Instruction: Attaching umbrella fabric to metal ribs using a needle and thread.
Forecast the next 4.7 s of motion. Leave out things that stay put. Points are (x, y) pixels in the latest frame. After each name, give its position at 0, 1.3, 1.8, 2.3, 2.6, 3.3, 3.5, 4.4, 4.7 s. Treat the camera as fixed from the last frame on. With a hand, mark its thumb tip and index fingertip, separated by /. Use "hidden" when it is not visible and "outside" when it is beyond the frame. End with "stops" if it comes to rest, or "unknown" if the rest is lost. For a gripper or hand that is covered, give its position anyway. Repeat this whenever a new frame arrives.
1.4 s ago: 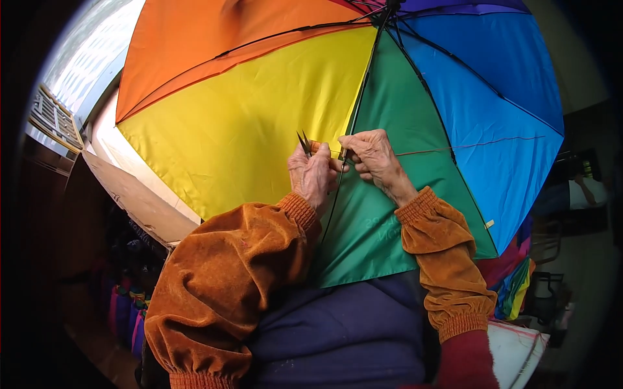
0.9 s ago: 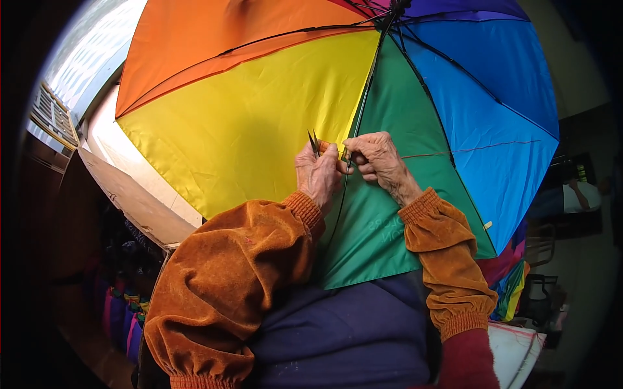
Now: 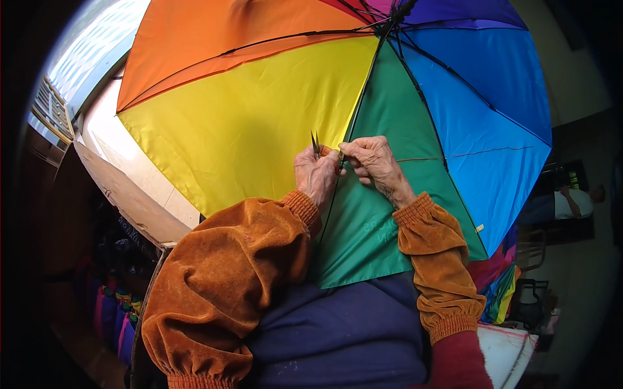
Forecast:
rainbow umbrella: (350, 109) (387, 69) (363, 88) (364, 92) (364, 100) (369, 96) (368, 101) (360, 109) (360, 110)
black thread snips: (316, 147) (308, 143) (314, 145) (320, 144) (316, 142) (322, 145) (317, 143) (299, 140) (298, 139)
needle with pink thread: (341, 154) (399, 129) (474, 133) (587, 187) (384, 139) (584, 211) (463, 138) (343, 159) (339, 160)
left hand: (337, 150)/(334, 155) (330, 157)/(327, 165) (331, 160)/(327, 163) (337, 158)/(333, 162) (330, 158)/(330, 162) (337, 162)/(333, 164) (332, 156)/(329, 160) (318, 150)/(319, 152) (317, 149)/(319, 151)
right hand: (345, 146)/(353, 159) (411, 126)/(406, 128) (487, 135)/(486, 139) (590, 191)/(588, 184) (392, 141)/(388, 147) (585, 214)/(584, 207) (471, 148)/(465, 150) (350, 176)/(355, 179) (349, 177)/(352, 179)

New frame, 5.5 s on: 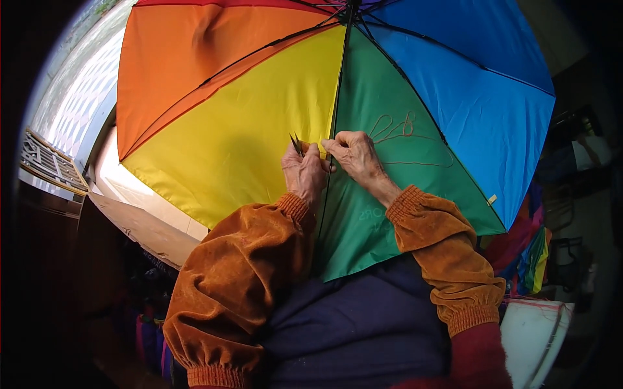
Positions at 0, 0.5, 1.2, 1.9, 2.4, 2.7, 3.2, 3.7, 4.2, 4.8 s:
black thread snips: (298, 147) (295, 152) (299, 150) (301, 148) (309, 147) (307, 145) (316, 146) (299, 143) stops
needle with pink thread: (324, 145) (327, 147) (329, 149) (329, 150) (366, 114) (481, 94) hidden (363, 129) (332, 153) (328, 144)
left hand: (316, 142)/(314, 148) (310, 145)/(312, 150) (316, 144)/(315, 151) (323, 145)/(321, 154) (327, 156)/(324, 162) (324, 157)/(322, 162) (328, 156)/(326, 159) (321, 150)/(320, 158) (317, 149)/(317, 156) (315, 140)/(314, 145)
right hand: (330, 140)/(339, 150) (328, 138)/(336, 156) (330, 142)/(337, 154) (333, 150)/(339, 156) (363, 121)/(363, 127) (492, 97)/(492, 103) unknown

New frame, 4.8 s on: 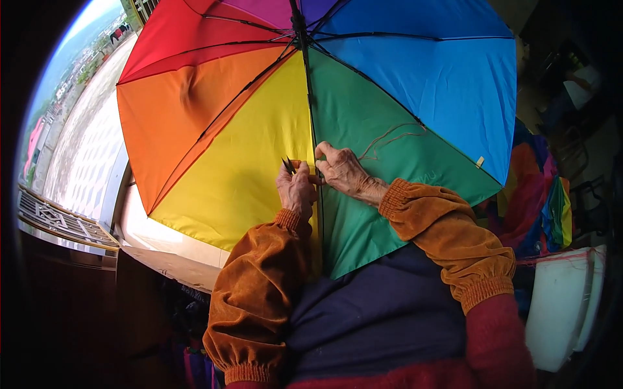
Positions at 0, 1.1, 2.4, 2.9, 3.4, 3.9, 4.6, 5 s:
black thread snips: (289, 166) (295, 153) (300, 156) (302, 158) (306, 159) (305, 165) stops
needle with pink thread: (317, 161) outside (482, 43) (483, 47) (318, 149) (317, 155) (331, 160) (327, 161)
left hand: (305, 161)/(305, 165) (312, 154)/(310, 160) (308, 157)/(305, 161) (315, 162)/(309, 169) (320, 170)/(316, 174) (322, 176)/(315, 182) stops
right hand: (321, 167)/(322, 166) outside (498, 32)/(503, 42) (486, 48)/(484, 54) (319, 140)/(320, 148) (318, 149)/(324, 155) (349, 172)/(349, 169) (342, 171)/(344, 168)

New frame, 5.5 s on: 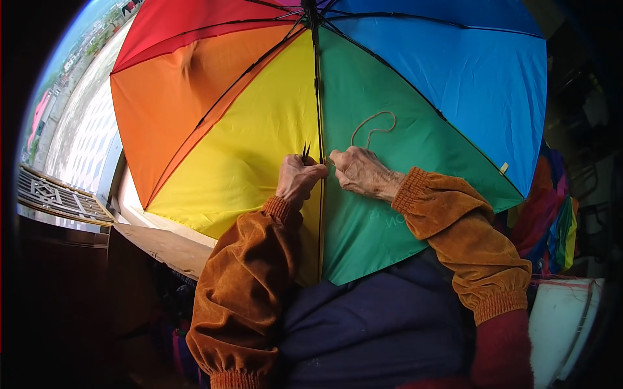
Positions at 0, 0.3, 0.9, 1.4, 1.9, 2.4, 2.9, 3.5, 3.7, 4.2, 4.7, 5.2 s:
black thread snips: (306, 156) (306, 155) (306, 154) (308, 154) (307, 155) (306, 155) (306, 155) (305, 154) (304, 155) (307, 156) (287, 146) (303, 153)
needle with pink thread: (329, 157) (330, 155) (333, 155) (328, 156) (331, 150) (335, 140) (330, 152) (328, 152) (336, 146) (346, 131) (347, 139) (320, 146)
right hand: (345, 172)/(345, 167) (344, 170)/(344, 165) (343, 167)/(344, 162) (330, 159)/(332, 163) (334, 156)/(334, 158) (339, 144)/(341, 150) (331, 156)/(333, 160) (338, 158)/(342, 156) (344, 156)/(348, 155) (354, 140)/(359, 142) (353, 136)/(357, 141) (328, 136)/(329, 143)

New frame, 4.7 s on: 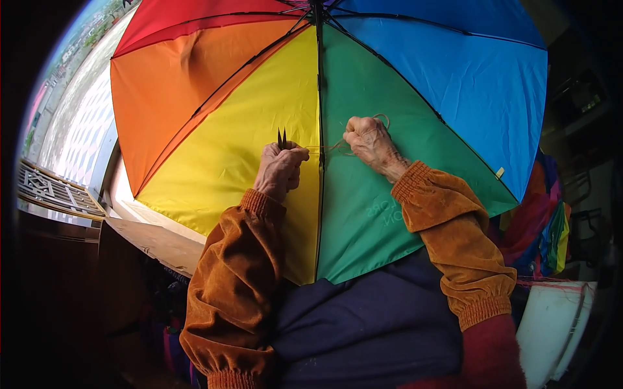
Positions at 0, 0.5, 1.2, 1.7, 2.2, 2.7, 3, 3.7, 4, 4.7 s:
black thread snips: (282, 141) (298, 149) (290, 146) (292, 145) (299, 146) (287, 143) (279, 140) (272, 136) (275, 139) (282, 139)
needle with pink thread: (344, 135) (316, 142) (328, 150) (326, 151) (331, 144) (328, 145) (329, 145) (329, 143) (331, 142) (322, 147)
left hand: (307, 151)/(300, 159) (314, 155)/(309, 162) (309, 147)/(304, 160) (310, 146)/(304, 158) (316, 147)/(313, 159) (310, 149)/(306, 156) (302, 145)/(297, 151) (295, 135)/(292, 138) (298, 138)/(295, 141) (308, 140)/(305, 142)
right hand: (349, 132)/(353, 138) (324, 132)/(325, 139) (337, 162)/(343, 162) (334, 165)/(341, 164) (334, 156)/(339, 152) (338, 159)/(340, 154) (339, 160)/(340, 155) (339, 160)/(339, 154) (341, 158)/(341, 151) (327, 149)/(333, 154)

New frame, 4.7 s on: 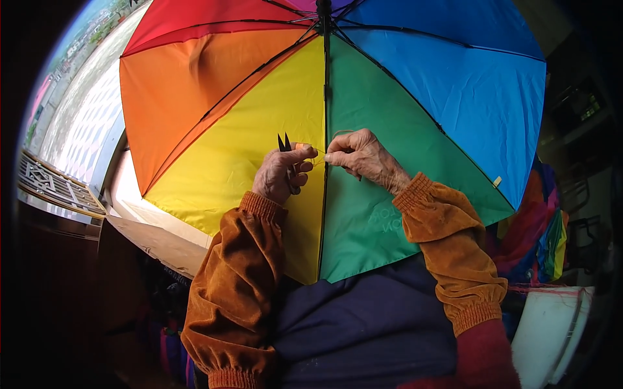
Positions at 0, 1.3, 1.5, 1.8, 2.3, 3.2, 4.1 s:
black thread snips: (285, 147) (291, 138) (298, 138) (298, 135) (305, 156) (317, 166) (328, 168)
needle with pink thread: (323, 156) (323, 150) (325, 151) (328, 135) (394, 90) (526, 24) hidden
left hand: (310, 149)/(307, 150) (319, 139)/(315, 145) (322, 140)/(317, 147) (324, 133)/(320, 139) (325, 160)/(316, 168) (330, 178)/(326, 182) (334, 178)/(334, 172)
right hand: (328, 158)/(334, 162) (328, 154)/(326, 155) (327, 150)/(323, 149) (331, 145)/(329, 149) (387, 96)/(383, 100) (549, 18)/(543, 15) unknown

